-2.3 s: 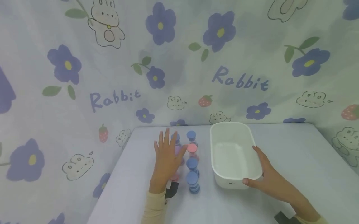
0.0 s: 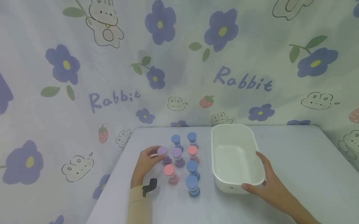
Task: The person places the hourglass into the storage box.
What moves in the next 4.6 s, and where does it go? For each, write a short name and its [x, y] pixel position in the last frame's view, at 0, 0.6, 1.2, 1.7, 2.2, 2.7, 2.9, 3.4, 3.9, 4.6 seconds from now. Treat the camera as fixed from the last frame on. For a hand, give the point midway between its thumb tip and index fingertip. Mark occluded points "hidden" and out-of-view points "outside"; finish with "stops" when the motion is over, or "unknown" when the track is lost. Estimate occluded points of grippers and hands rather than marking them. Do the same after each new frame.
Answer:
purple hourglass: [164, 156] [163, 155] [162, 153] [163, 144] [173, 137] [184, 134] [188, 133] [199, 131] [210, 128] [222, 133]
left hand: [157, 153] [156, 151] [154, 149] [155, 140] [165, 133] [177, 129] [181, 128] [192, 124] [205, 123] [217, 126]

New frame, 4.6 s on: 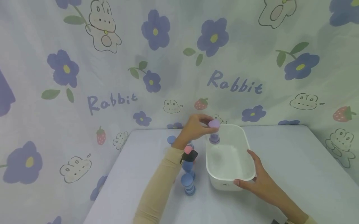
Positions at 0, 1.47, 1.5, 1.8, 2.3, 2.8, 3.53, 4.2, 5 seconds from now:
purple hourglass: [214, 132] [217, 142] [217, 142] [217, 142] [217, 144] [217, 146] stops
left hand: [211, 126] [214, 138] [214, 138] [214, 139] [213, 141] [212, 143] [212, 142] [202, 132] [161, 132]

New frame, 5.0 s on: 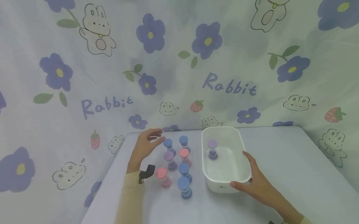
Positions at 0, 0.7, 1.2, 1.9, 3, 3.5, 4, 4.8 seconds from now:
blue hourglass: [169, 147] [169, 147] [169, 147] [169, 145] [165, 146] [161, 144] [159, 142] [158, 139]
left hand: [157, 135] [151, 141] [156, 144] [161, 144] [158, 143] [153, 141] [152, 139] [150, 135]

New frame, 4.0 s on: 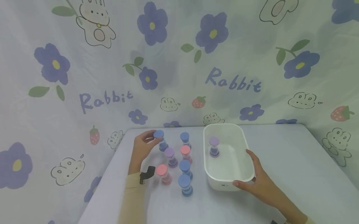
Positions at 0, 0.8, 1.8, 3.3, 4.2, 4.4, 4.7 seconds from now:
blue hourglass: [161, 140] [159, 138] [178, 134] [205, 138] [215, 145] [216, 147] [217, 150]
left hand: [153, 136] [150, 132] [168, 128] [199, 132] [210, 138] [212, 141] [212, 144]

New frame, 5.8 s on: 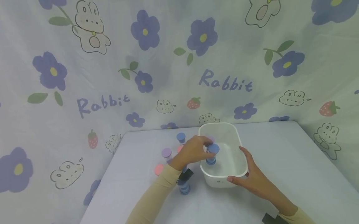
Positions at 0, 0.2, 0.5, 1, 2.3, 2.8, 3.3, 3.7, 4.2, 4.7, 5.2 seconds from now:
left hand: [208, 149] [208, 151] [208, 152] [207, 153] [206, 155] [206, 153] [203, 145] [175, 138] [145, 152] [143, 164] [151, 170]

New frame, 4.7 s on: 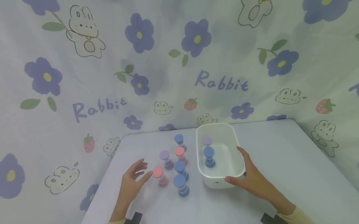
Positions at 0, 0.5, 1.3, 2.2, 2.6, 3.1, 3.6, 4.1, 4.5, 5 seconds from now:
pink hourglass: [160, 177] [160, 177] [160, 176] [155, 168] [157, 163] [167, 156] [178, 151] [186, 152] [191, 150] [201, 152]
left hand: [141, 166] [149, 172] [152, 173] [145, 164] [147, 159] [157, 149] [168, 146] [177, 145] [183, 144] [194, 146]

